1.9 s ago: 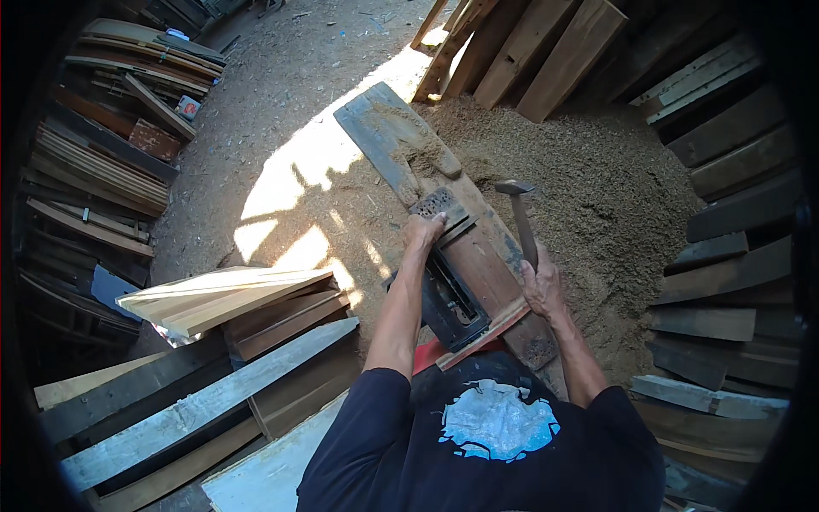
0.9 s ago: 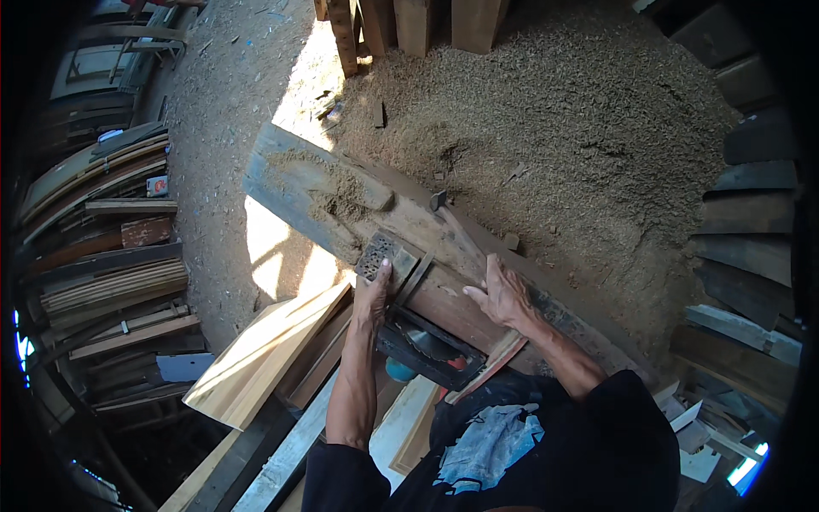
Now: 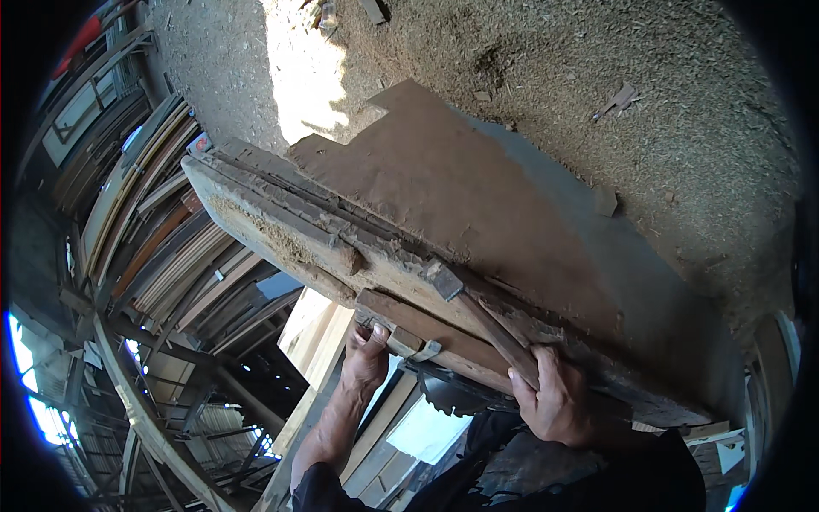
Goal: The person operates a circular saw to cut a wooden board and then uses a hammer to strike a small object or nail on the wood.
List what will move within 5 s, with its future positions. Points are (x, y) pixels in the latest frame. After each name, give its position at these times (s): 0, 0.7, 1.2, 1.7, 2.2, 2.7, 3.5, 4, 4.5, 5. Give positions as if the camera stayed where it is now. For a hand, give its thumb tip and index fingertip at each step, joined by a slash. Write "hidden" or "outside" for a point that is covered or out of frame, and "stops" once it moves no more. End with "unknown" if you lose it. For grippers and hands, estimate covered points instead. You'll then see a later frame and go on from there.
wooden-handled hammer: (490, 329) (562, 350) (576, 284) (570, 301) (458, 350) (393, 391) (402, 415) (376, 383) (388, 375) (405, 323)
left hand: (382, 328)/(383, 303) (384, 346)/(381, 319) (406, 308)/(403, 289) (433, 294)/(409, 251) (435, 270)/(406, 254) (435, 269)/(405, 256) (435, 276)/(406, 260) stops
right hand: (512, 376)/(529, 345) (519, 402)/(531, 376) (542, 352)/(548, 330) (551, 335)/(559, 322) (518, 380)/(480, 366) (459, 407)/(403, 421) (453, 421)/(403, 438) (429, 407)/(380, 396) (449, 404)/(407, 401) (476, 368)/(448, 335)

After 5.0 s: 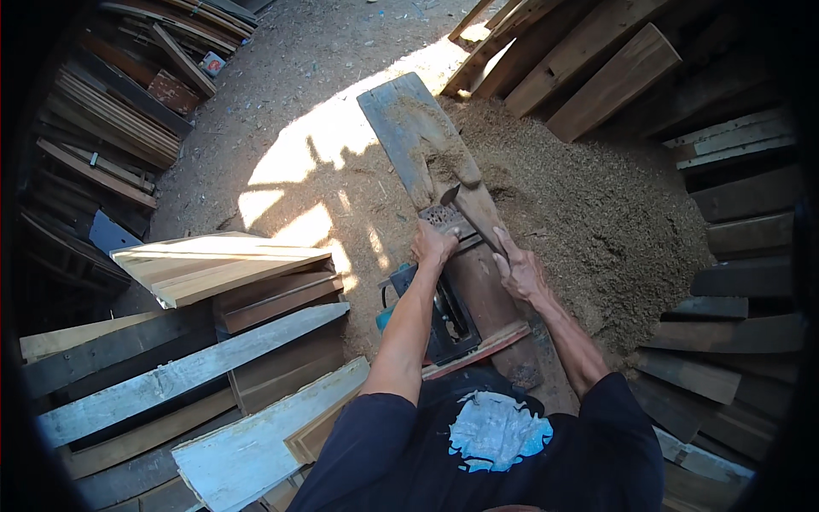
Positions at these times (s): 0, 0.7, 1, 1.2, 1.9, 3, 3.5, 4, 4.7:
wooden-handled hammer: (475, 224) (486, 236) (489, 233) (481, 227) (455, 225) (466, 237) (468, 225) (500, 233) (507, 227)
left hand: (455, 240)/(424, 235) (457, 240)/(425, 235) (449, 247)/(437, 228) (439, 251)/(430, 232) (448, 248)/(436, 239) stops
right hand: (498, 263)/(499, 234) (504, 264)/(509, 236) (504, 265)/(509, 236) (496, 265)/(498, 232) (478, 274)/(479, 236) (488, 277)/(490, 248) (483, 268)/(487, 235) (492, 258)/(501, 223) (507, 258)/(516, 228)

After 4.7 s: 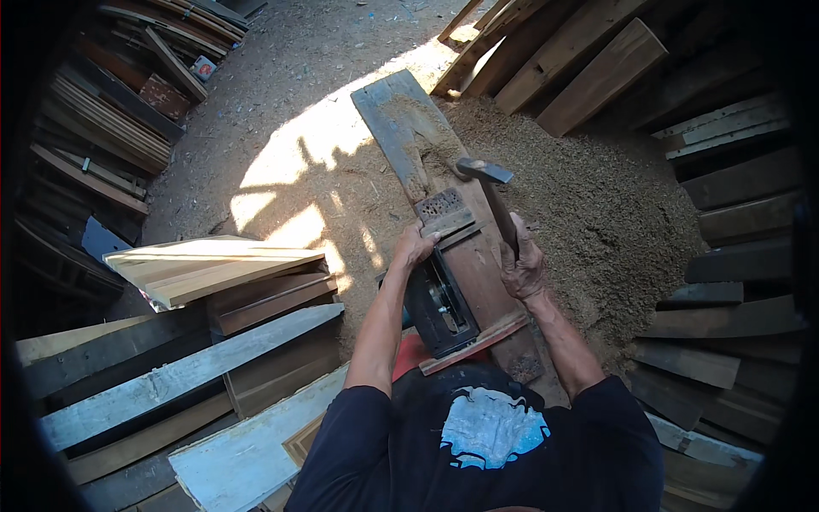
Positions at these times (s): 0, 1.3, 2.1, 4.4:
wooden-handled hammer: (500, 211) (540, 311) (541, 311) (570, 358)
left hand: (439, 236)/(427, 223) (362, 285)/(369, 289) (417, 337)/(425, 340) (536, 323)/(541, 309)
right hand: (502, 242)/(510, 211) (525, 341)/(536, 335) (528, 342)/(541, 334) (549, 378)/(549, 382)

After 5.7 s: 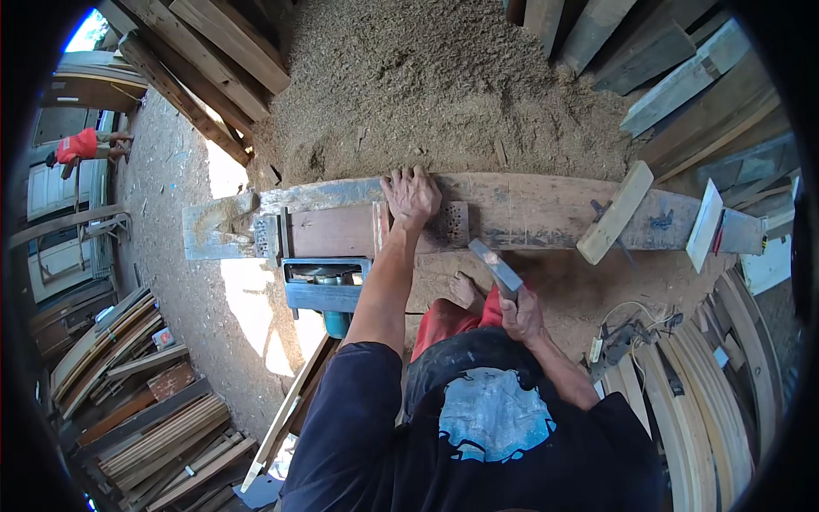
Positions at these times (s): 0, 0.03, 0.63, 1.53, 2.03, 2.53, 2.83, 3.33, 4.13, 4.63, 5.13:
wooden-handled hammer: (502, 279) (499, 274) (492, 243) (493, 262) (545, 305) (474, 261) (530, 303) (491, 254) (507, 264) (498, 238) (518, 210)
left hand: (428, 180)/(419, 176) (428, 180)/(420, 176) (427, 179)/(418, 173) (428, 177)/(418, 169) (432, 177)/(422, 167) (433, 173)/(424, 160) (432, 174)/(423, 162) (431, 170)/(420, 159) (430, 176)/(419, 165) (428, 179)/(417, 166) (441, 219)/(430, 197)
right hand: (502, 292)/(506, 283) (500, 294)/(505, 284) (500, 275)/(511, 261) (494, 296)/(502, 267) (499, 299)/(510, 282) (488, 285)/(500, 280) (491, 292)/(500, 279) (505, 276)/(521, 273) (514, 273)/(523, 256) (524, 264)/(536, 252) (540, 236)/(549, 226)

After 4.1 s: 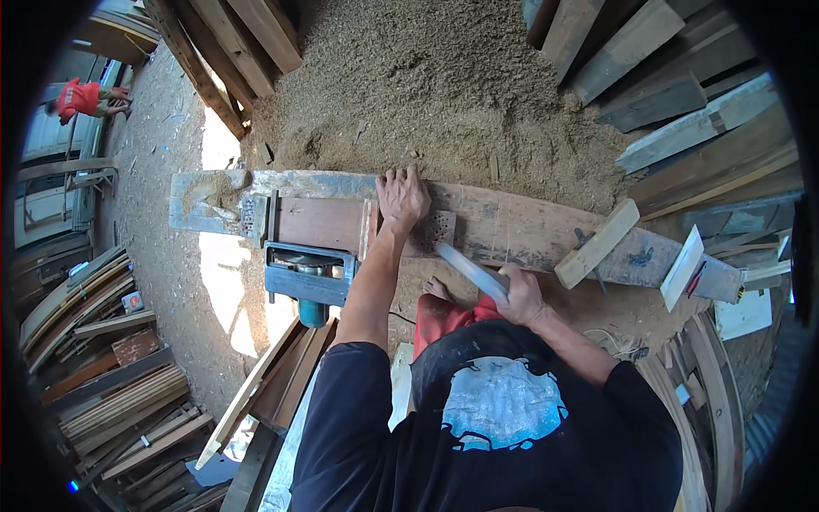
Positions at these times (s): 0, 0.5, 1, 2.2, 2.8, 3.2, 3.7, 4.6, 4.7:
wooden-handled hammer: (484, 279) (477, 252) (501, 228) (463, 201) (463, 201) (463, 201) (475, 182) (353, 173) (357, 174)
left hand: (419, 182)/(410, 169) (417, 185)/(408, 170) (424, 225)/(417, 203) (280, 280)/(298, 284) (290, 280)/(308, 282) (271, 286)/(282, 304) (272, 224)/(272, 233) (263, 232)/(266, 242) (263, 235)/(266, 244)
right hand: (489, 288)/(500, 272) (499, 280)/(512, 270) (518, 255)/(528, 246) (424, 263)/(397, 208) (434, 260)/(405, 203) (443, 216)/(451, 169) (482, 191)/(484, 178) (369, 197)/(373, 178) (370, 202)/(376, 182)

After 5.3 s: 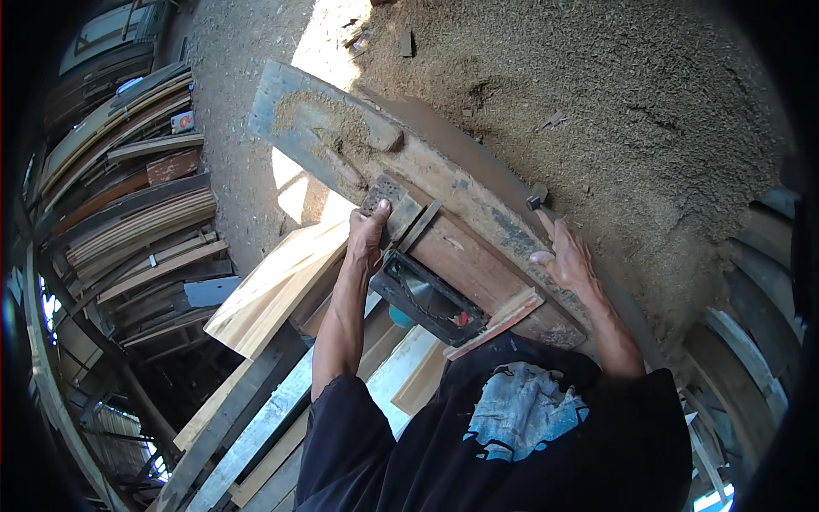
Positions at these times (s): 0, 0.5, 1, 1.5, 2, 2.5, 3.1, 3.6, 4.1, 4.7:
wooden-handled hammer: (548, 227) (547, 254) (543, 262) (542, 262) (419, 278) (423, 265) (564, 269) (603, 309) (597, 339) (602, 341)
left hand: (388, 202)/(389, 204) (354, 256)/(342, 263) (408, 261)/(415, 266) (405, 263)/(414, 264) (400, 249)/(407, 243) (403, 251)/(411, 250) (402, 270)/(413, 270) (414, 300)/(433, 298) (456, 306)/(461, 312) (459, 302)/(465, 300)
right hand: (537, 258)/(546, 216) (545, 256)/(566, 243) (537, 260)/(549, 246) (537, 261)/(550, 251) (438, 258)/(418, 235) (435, 250)/(420, 223) (561, 264)/(575, 253) (594, 308)/(610, 297) (584, 336)/(611, 309) (541, 322)/(556, 280)

